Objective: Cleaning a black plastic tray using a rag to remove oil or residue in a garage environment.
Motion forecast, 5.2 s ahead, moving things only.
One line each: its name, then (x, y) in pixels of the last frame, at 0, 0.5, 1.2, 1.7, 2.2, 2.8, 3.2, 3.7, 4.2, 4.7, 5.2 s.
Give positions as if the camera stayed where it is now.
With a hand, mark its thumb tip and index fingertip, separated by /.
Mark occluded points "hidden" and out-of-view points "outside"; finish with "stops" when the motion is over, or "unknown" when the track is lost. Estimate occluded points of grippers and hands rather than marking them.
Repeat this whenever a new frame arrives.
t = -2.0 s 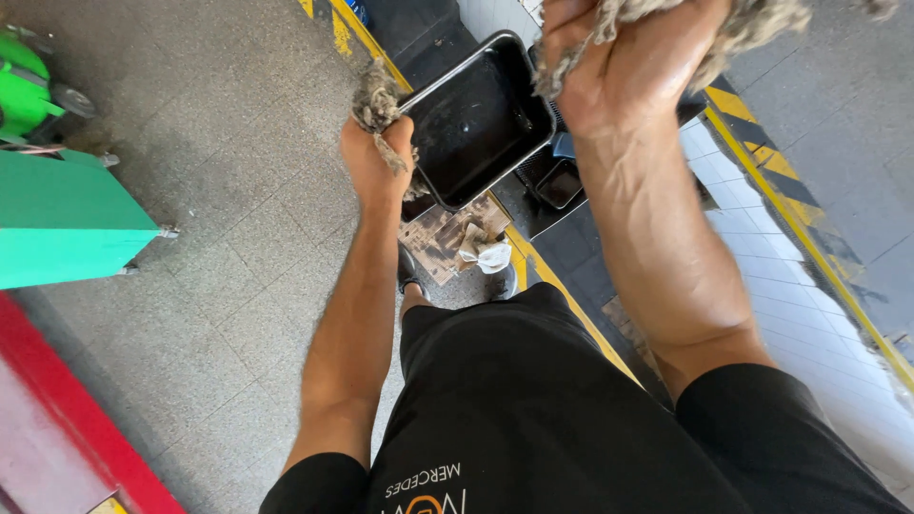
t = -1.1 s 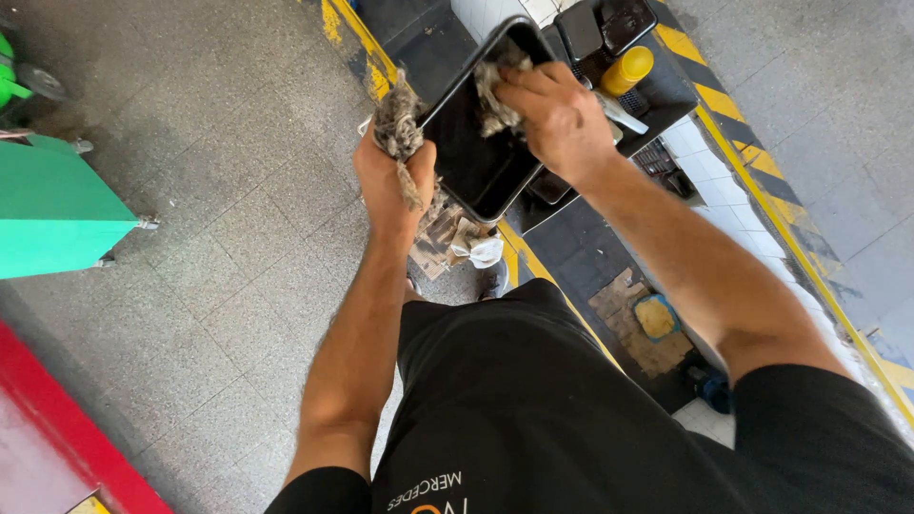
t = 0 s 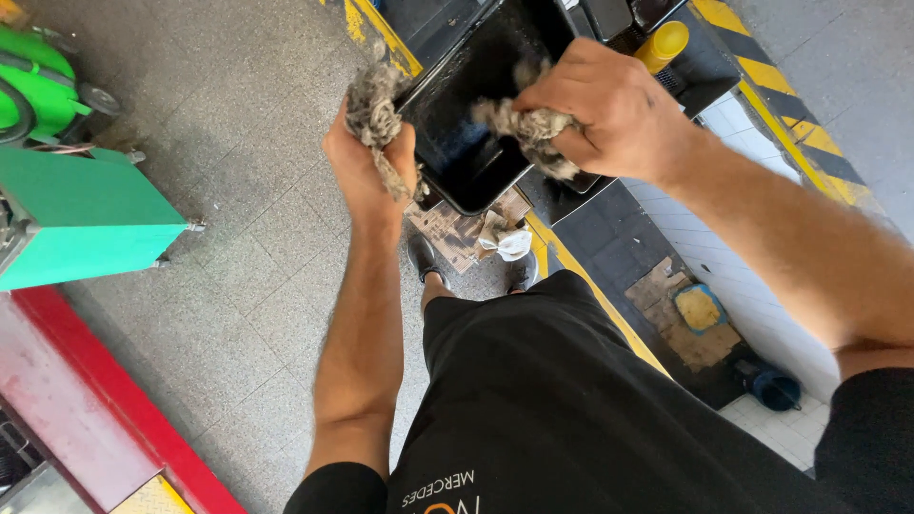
black plastic tray: (483, 100) (489, 105) (480, 103) (478, 82) outside (456, 5) (390, 64) (357, 77) (410, 135) (451, 138) (457, 159)
dirty cotton waste rag: (528, 128) (516, 122) (519, 56) (522, 35) (493, 33) (427, 168) (464, 144) (493, 168) (473, 191) (467, 211) (467, 211)
gray cotton waste rag: (374, 109) (394, 103) (410, 103) (421, 53) (432, 8) (364, 2) (284, 50) (242, 83) (347, 144) (384, 156) (424, 160)
left hand: (406, 127)/(400, 133) (407, 119)/(407, 107) (423, 114)/(413, 106) (429, 72)/(414, 55) (453, 17)/(433, 26) (384, 24)/(357, 36) (305, 78)/(300, 85) (277, 96)/(256, 72) (368, 146)/(334, 128) (408, 157)/(390, 146) (421, 159)/(421, 153)
right hand: (530, 129)/(507, 129) (557, 114)/(539, 105) (496, 93)/(502, 65) (509, 91)/(485, 70) (481, 73)/(504, 27) (395, 118)/(383, 88) (459, 132)/(438, 122) (491, 159)/(482, 146) (477, 186)/(484, 180) (494, 164)/(493, 150) (471, 174)/(490, 140)

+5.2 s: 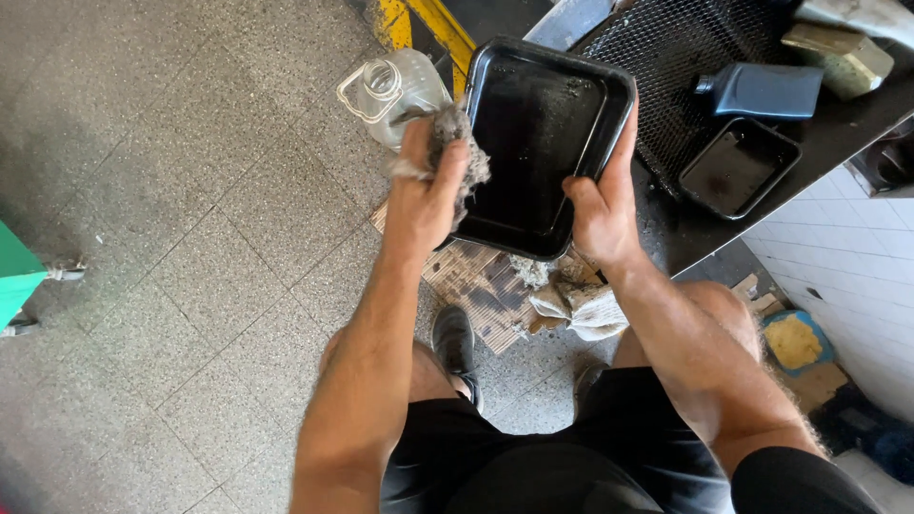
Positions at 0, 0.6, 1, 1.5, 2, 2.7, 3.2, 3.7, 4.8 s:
black plastic tray: (540, 147) (539, 179) (538, 189) (531, 204) (637, 113) (602, 111) (571, 65) (552, 94) (557, 129)
gray cotton waste rag: (451, 150) (472, 147) (489, 125) (468, 141) (520, 210) (526, 231) (550, 231) (570, 32) (541, 134)
left hand: (443, 147)/(442, 132) (490, 142)/(471, 135) (498, 168)/(467, 88) (471, 135)/(466, 127) (534, 190)/(527, 227) (529, 173)/(523, 151) (485, 127)/(490, 114) (469, 142)/(468, 132) (458, 149)/(465, 124)
right hand: (573, 185)/(641, 91) (585, 210)/(633, 109) (577, 219)/(616, 117) (574, 223)/(603, 121) (664, 158)/(743, 80) (654, 147)/(690, 81) (544, 228)/(549, 209) (554, 74)/(591, 25) (598, 119)/(609, 68)

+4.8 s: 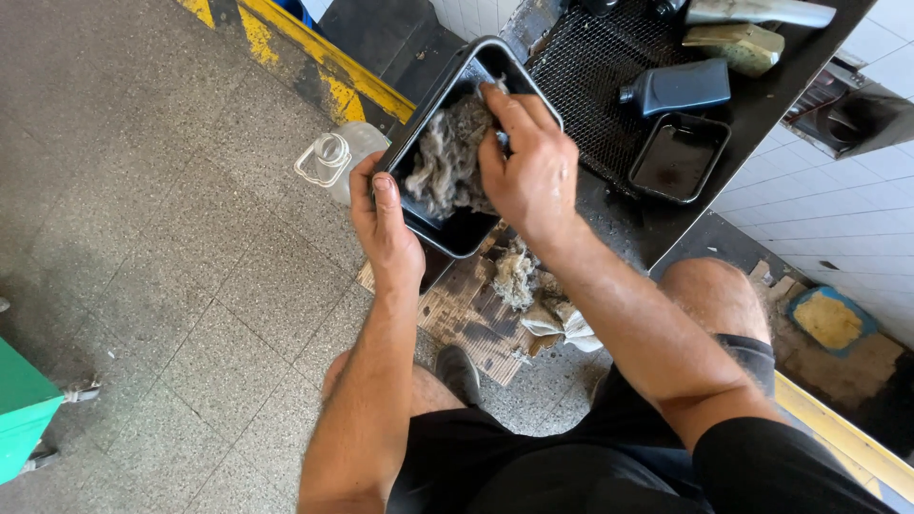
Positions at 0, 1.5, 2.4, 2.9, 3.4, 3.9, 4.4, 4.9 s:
black plastic tray: (464, 147) (468, 135) (491, 189) (479, 169) (478, 232) (458, 213) (492, 171) (440, 200)
gray cotton waste rag: (451, 154) (427, 190) (461, 269) (520, 202) (519, 193) (538, 162) (557, 121) (514, 147)
left hand: (379, 181)/(388, 162) (365, 171)/(371, 146) (425, 173)/(415, 153) (400, 144)/(402, 153) (438, 165)/(451, 224) (373, 163)/(422, 211) (487, 224)/(465, 183) (485, 193)/(460, 197)
right hand: (494, 130)/(489, 88) (429, 228)/(393, 189) (473, 273)/(435, 259) (447, 259)/(446, 236) (481, 221)/(482, 203) (568, 137)/(533, 120) (546, 118)/(532, 105) (435, 192)/(419, 164)

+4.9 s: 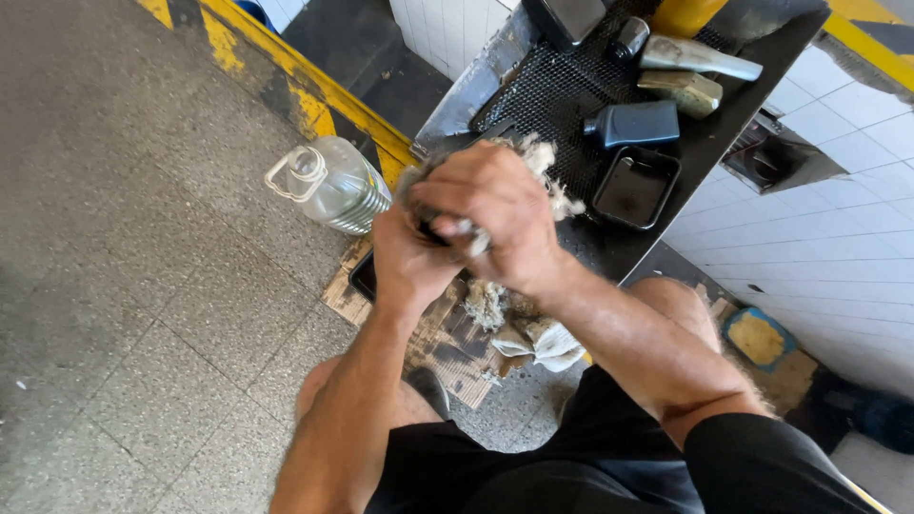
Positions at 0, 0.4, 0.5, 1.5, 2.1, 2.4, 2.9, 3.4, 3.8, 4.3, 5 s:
black plastic tray: (436, 221) (448, 200) (454, 197) (394, 166) (449, 195) (445, 181) (442, 175) (400, 187) (395, 190) (397, 191) (433, 206)
gray cotton waste rag: (521, 174) (509, 170) (512, 152) (461, 141) (537, 183) (516, 148) (452, 149) (438, 187) (375, 285) (394, 240) (505, 208)
left hand: (483, 216)/(455, 220) (480, 232)/(456, 202) (433, 200)/(446, 177) (319, 179)/(379, 169) (343, 189)/(401, 189) (392, 232)/(402, 155) (395, 216)/(400, 149) (346, 196)/(370, 169) (323, 217)/(339, 185) (316, 214)/(331, 177) (407, 215)/(383, 229)
right hand: (442, 213)/(424, 185) (492, 197)/(471, 152) (505, 201)/(495, 132) (453, 158)/(469, 96) (487, 293)/(470, 246) (517, 170)/(505, 134) (458, 153)/(443, 131) (460, 198)/(458, 169) (386, 301)/(365, 253) (394, 275)/(378, 227) (486, 233)/(492, 218)

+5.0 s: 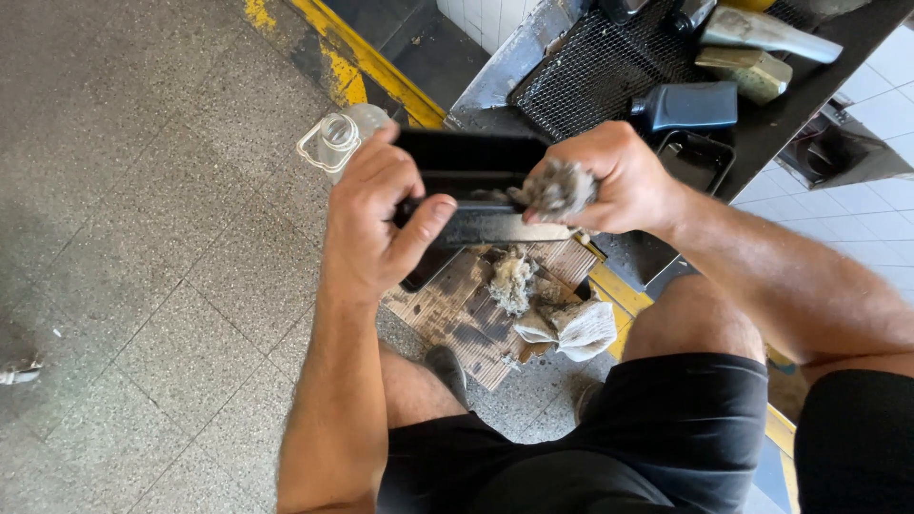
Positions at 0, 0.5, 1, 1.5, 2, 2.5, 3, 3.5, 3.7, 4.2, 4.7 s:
black plastic tray: (478, 186) (474, 220) (442, 204) (459, 191) (458, 185) (466, 183) (458, 190) (452, 213) (436, 207) (443, 202) (421, 201)
gray cotton waste rag: (554, 190) (491, 199) (562, 140) (512, 108) (538, 117) (495, 135) (513, 118) (492, 159) (448, 153) (489, 146) (409, 130)
left hand: (450, 195)/(422, 207) (428, 163)/(459, 206) (374, 165)/(439, 203) (333, 183)/(399, 224) (343, 163)/(393, 216) (399, 141)/(430, 192) (368, 162)/(414, 217) (390, 177)/(402, 229) (395, 145)/(406, 223) (363, 166)/(392, 230) (351, 154)/(374, 224)
right hand: (531, 217)/(538, 201) (474, 153)/(485, 181) (467, 158)/(458, 141) (531, 104)/(509, 97) (546, 99)/(517, 125) (508, 124)/(483, 123) (532, 108)/(484, 121) (499, 132)/(482, 156) (477, 155)/(447, 153) (489, 147)/(464, 133) (453, 155)/(430, 134)

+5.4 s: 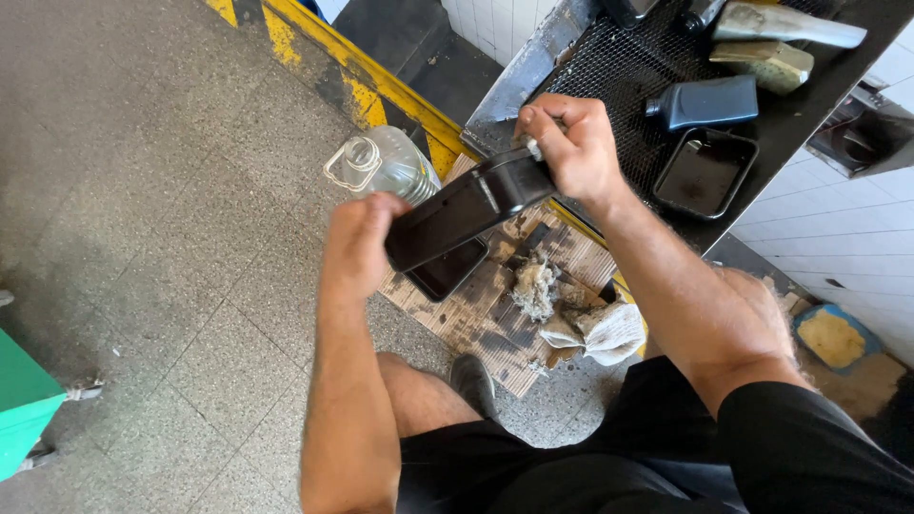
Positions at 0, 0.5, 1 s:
black plastic tray: (468, 211) (468, 184) (455, 171)
gray cotton waste rag: (536, 140) (497, 138) (491, 204)
left hand: (381, 197)/(413, 226) (388, 162)/(435, 213) (346, 153)/(435, 181)
right hand: (516, 114)/(516, 140) (507, 120)/(487, 109) (466, 243)/(460, 193)

